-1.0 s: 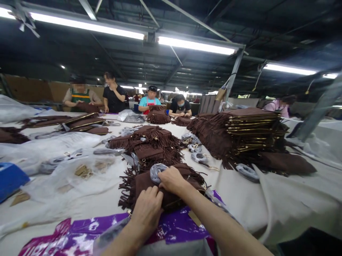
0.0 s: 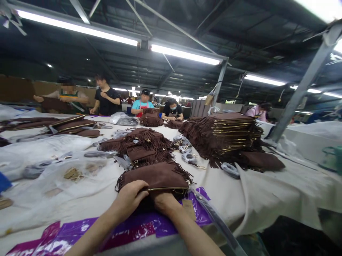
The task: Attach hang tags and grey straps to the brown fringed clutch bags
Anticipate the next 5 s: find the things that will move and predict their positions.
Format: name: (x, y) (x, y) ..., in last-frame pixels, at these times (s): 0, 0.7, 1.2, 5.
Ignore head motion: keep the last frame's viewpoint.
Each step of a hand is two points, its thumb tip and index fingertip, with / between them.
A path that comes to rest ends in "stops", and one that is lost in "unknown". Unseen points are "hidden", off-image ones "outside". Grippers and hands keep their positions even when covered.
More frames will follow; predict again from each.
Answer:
brown fringed clutch bag: (156, 178) (153, 187) (153, 186) hidden
brown fringed clutch bag: (142, 154) (142, 154) (142, 154) (157, 157)
left hand: (146, 190)/(149, 190) (114, 211)/(122, 209) (121, 219)/(127, 209) (122, 176)/(127, 165)
right hand: (151, 193)/(142, 189) (133, 224)/(127, 226) (123, 229)/(121, 213) (182, 167)/(179, 166)

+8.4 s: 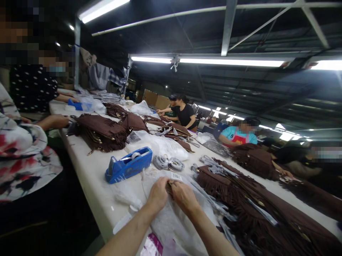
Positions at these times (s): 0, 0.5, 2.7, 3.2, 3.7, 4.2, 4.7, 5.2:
brown paper hang tag: hidden hidden hidden (235, 188) outside outside hidden outside
bunch of brown hang tags: hidden (171, 189) (185, 201) (187, 205) (182, 198) stops
left hand: (165, 186)/(172, 185) (165, 188)/(172, 187) (183, 180)/(183, 183) (181, 198)/(186, 198) outside outside outside outside

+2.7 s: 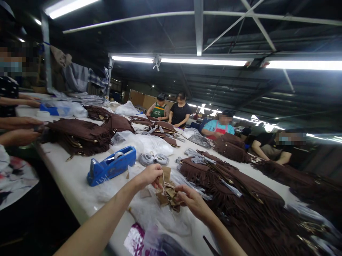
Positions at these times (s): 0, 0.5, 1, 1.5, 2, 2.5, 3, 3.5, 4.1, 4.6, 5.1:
brown paper hang tag: hidden (203, 171) (269, 201) outside outside outside outside outside outside outside outside
left hand: (163, 173)/(164, 176) (162, 189)/(166, 188) (241, 236)/(241, 245) outside outside outside outside outside outside outside outside
right hand: (176, 190)/(175, 193) (204, 170)/(203, 173) (283, 206)/(269, 202) outside outside outside outside outside (235, 253)/(230, 255) outside outside

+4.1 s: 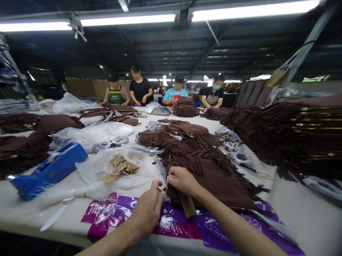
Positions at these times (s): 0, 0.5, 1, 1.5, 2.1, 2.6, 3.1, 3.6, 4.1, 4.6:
brown paper hang tag: (188, 204) (186, 211) (184, 211) (180, 211) (180, 219) (177, 215) (174, 211) (171, 207) (173, 207) (170, 208)
left hand: (162, 195)/(165, 190) (167, 197)/(164, 201) (169, 191)/(171, 199) (169, 193)/(166, 195) (168, 209)/(165, 198) (159, 198)/(168, 199) (159, 192)/(162, 196) (157, 182)/(160, 182) (163, 188)/(162, 195) (156, 185)/(157, 185)
right hand: (172, 178)/(170, 180) (177, 184)/(177, 190) (175, 184)/(174, 190) (170, 186)/(172, 193) (173, 197)/(169, 202) (172, 198)/(170, 205) (168, 197)/(164, 198) (160, 180)/(164, 187) (161, 180)/(165, 186) (164, 202)/(165, 202)

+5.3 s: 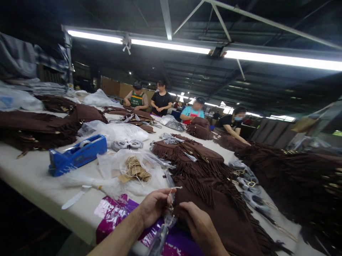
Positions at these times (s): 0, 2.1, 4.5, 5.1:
coiled grey strap with gold clasps: (255, 201) hidden (284, 202) (254, 157)
left hand: (170, 201)/(177, 193) (106, 182)/(109, 181) (266, 214)/(273, 215) (240, 161)/(238, 165)

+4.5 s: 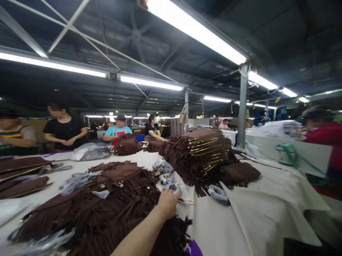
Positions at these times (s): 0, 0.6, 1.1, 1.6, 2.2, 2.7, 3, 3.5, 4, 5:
brown fringed clutch bag: (139, 242) (139, 242) (139, 242) (139, 242) (139, 242) (139, 242) (139, 242) outside outside outside
coiled grey strap with gold clasps: (173, 191) (129, 174) outside outside outside outside hidden outside outside outside
left hand: (175, 206)/(180, 202) (129, 181)/(130, 185) outside outside outside outside outside outside outside outside

